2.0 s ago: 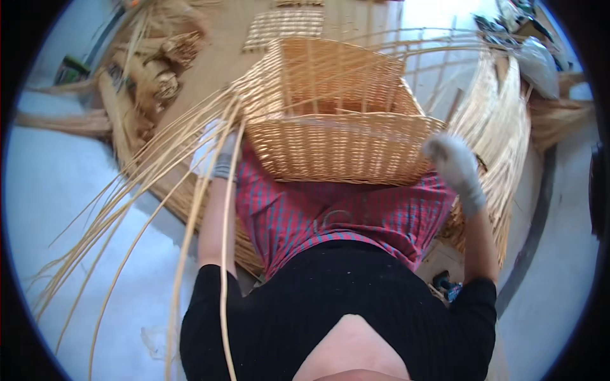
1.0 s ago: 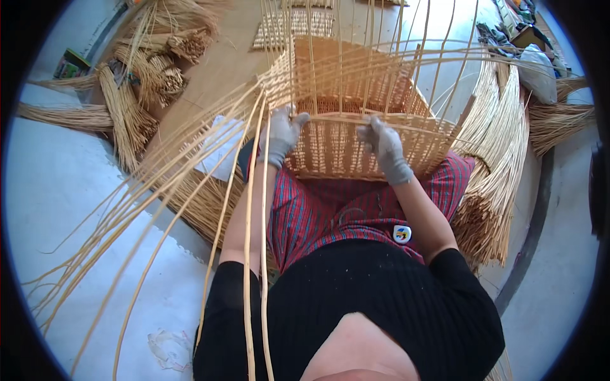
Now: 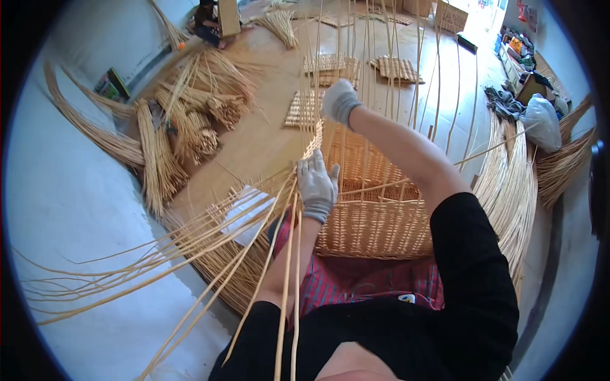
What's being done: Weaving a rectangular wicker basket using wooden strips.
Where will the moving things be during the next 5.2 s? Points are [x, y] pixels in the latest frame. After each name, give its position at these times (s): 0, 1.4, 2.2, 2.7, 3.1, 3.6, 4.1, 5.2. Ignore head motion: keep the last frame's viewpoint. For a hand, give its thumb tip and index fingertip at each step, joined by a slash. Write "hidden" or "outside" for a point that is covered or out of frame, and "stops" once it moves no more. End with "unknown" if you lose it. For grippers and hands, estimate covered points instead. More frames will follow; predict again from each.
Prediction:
rectangular wicker basket: [367, 195] [373, 198] [375, 202] [375, 201] [372, 199] [375, 200] [380, 201] [372, 202]
long thin wicker strip: [405, 180] [383, 187] [446, 200] [365, 153] [307, 165] [332, 157] [419, 262] [397, 289]
left hand: [331, 163]/[315, 148] [329, 192]/[328, 192] [365, 199]/[364, 202] [358, 198]/[356, 196] [350, 210]/[347, 208] [343, 205]/[339, 199] [364, 189]/[352, 190] [290, 217]/[284, 213]
right hand: [326, 109]/[341, 109] [381, 171]/[392, 152] [384, 206]/[396, 200] [373, 194]/[378, 181] [342, 186]/[340, 187] [327, 173]/[320, 178] [375, 260]/[371, 262] [362, 235]/[359, 220]

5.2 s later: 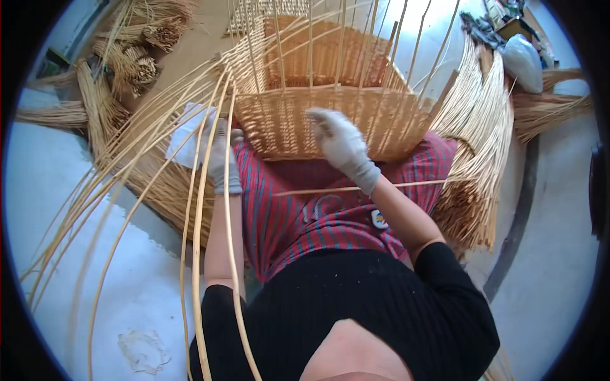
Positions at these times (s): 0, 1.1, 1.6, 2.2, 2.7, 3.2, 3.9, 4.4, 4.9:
long thin wicker strip: hidden [329, 70] [394, 75] [253, 9] [388, 106] [368, 87] [373, 48] [411, 93] [401, 42]
left hand: [228, 118]/[220, 116] [164, 125]/[170, 101] [262, 98]/[246, 96] [253, 93]/[245, 89] [279, 91]/[282, 84] [303, 78]/[288, 75] [341, 85]/[340, 87] [357, 63]/[333, 63] [376, 83]/[371, 89]
right hand: [315, 128]/[310, 110] [340, 60]/[319, 69] [330, 75]/[329, 71] [243, 7]/outside [360, 102]/[360, 99] [366, 72]/[362, 64] [370, 49]/[380, 30] [407, 87]/[404, 84] [409, 46]/[418, 20]

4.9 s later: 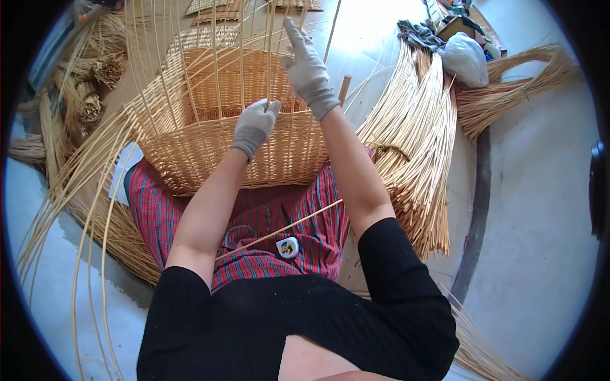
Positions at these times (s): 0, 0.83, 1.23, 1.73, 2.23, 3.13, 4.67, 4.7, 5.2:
rectangular wicker basket: [234, 119] [240, 121] [242, 124] [243, 123] [239, 120] [242, 120] stops
long thin wicker strip: [291, 57] [337, 84] [380, 118] [246, 149] [340, 60] [339, 106] hidden hidden [318, 55]
left hand: [277, 105]/[273, 112] [318, 110]/[320, 112] [324, 114]/[320, 94] [328, 116]/[332, 107] [337, 88]/[323, 75] [339, 120]/[333, 101] [339, 117]/[337, 101] [338, 115]/[339, 103] [326, 58]/[326, 36]
right hand: [300, 59]/[308, 30] [349, 74]/[352, 62] [386, 119]/[385, 113] [321, 113]/[324, 88] [321, 110]/[322, 109] [355, 91]/[328, 89] [335, 111]/[333, 94] [312, 112]/[315, 95] [325, 97]/[319, 102]

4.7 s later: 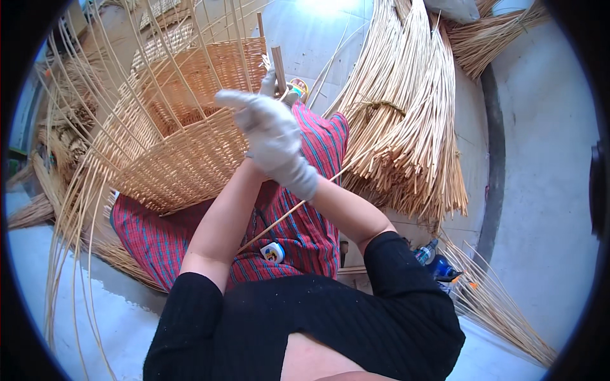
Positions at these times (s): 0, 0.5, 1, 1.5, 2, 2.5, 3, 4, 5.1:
rectangular wicker basket: [191, 122] [199, 121] [195, 129] [191, 128] [192, 130] [198, 129] [189, 132] [196, 136] [187, 130]
long thin wicker strip: [294, 209] [294, 209] [294, 209] [294, 209] [294, 209] [283, 232] [274, 252] hidden hidden
long thin wicker strip: hidden [232, 33] [166, 162] [143, 151] [197, 256] [241, 271] [225, 168] hidden hidden
left hand: [288, 89]/[290, 74] [243, 32]/[234, 8] [175, 128]/[181, 115] [186, 119]/[191, 123] [206, 154]/[203, 137] [324, 157]/[321, 143] [256, 264]/[251, 240] [158, 288]/[161, 293] [129, 192]/[120, 183]
right hand: [248, 99]/[252, 77] [272, 72]/[270, 78] [282, 73]/[303, 49] [220, 119]/[236, 106] [220, 111]/[231, 106] [230, 104]/[231, 99] [228, 130]/[222, 102] [238, 235]/[242, 226] [98, 138]/[131, 118]

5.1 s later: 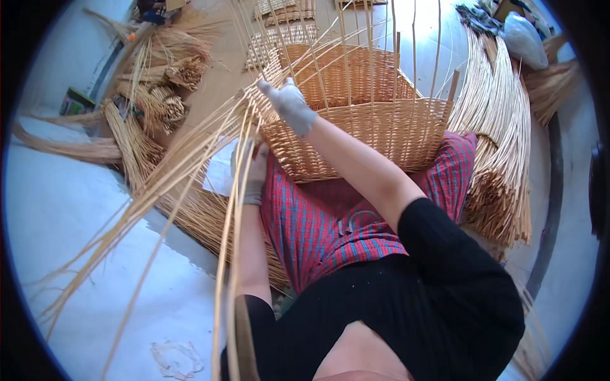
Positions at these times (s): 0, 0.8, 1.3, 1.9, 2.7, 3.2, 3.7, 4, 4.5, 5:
long thin wicker strip: hidden [205, 32] [321, 112] [391, 80] [332, 50] [479, 120] [403, 61] [389, 55] [334, 50] [436, 153]
left hand: [265, 147]/[255, 138] [263, 144]/[255, 126] [282, 130]/[276, 124] [295, 114]/[293, 117] [334, 95]/[332, 107] [345, 89]/[337, 76] [377, 98]/[369, 102] [376, 104]/[371, 106] [364, 115]/[362, 109] [374, 93]/[365, 102]
right hand: [257, 82]/[286, 82] [237, 53]/[239, 50] [336, 108]/[320, 121] [333, 94]/[335, 82] [334, 47]/[323, 16] [399, 107]/[402, 104] [387, 85]/[393, 79] [374, 90]/[374, 69] [336, 83]/[331, 85] [407, 153]/[402, 157]

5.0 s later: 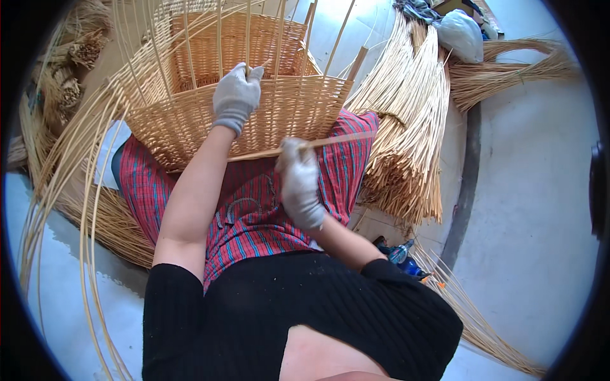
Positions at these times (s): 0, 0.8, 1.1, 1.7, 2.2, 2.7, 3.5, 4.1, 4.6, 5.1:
rectangular wicker basket: [236, 88] [225, 87] [225, 87] [225, 87] [225, 87] [222, 82] [216, 85] [224, 83] stops
long thin wicker strip: [319, 143] [272, 200] stops
long thin wicker strip: hidden hidden [110, 225] [121, 260] [229, 68] [269, 106] [309, 89] [261, 73] [332, 89] [348, 79]
left hand: [259, 67]/[248, 78] [90, 154]/[91, 151] [96, 139]/[99, 135] [105, 140]/[78, 114] [94, 157]/[89, 146] [158, 97]/[130, 107] [137, 113]/[135, 111] [190, 76]/[190, 85] [220, 61]/[218, 58] [244, 65]/[230, 74]
right hand: [290, 138]/[284, 142] [145, 220]/[135, 214] [111, 237]/[102, 227] [126, 259]/[131, 241] [218, 68]/[206, 73] [194, 94]/[190, 91] [262, 87]/[261, 82] [270, 59]/[260, 49] [299, 81]/[309, 77] [321, 76]/[324, 65]

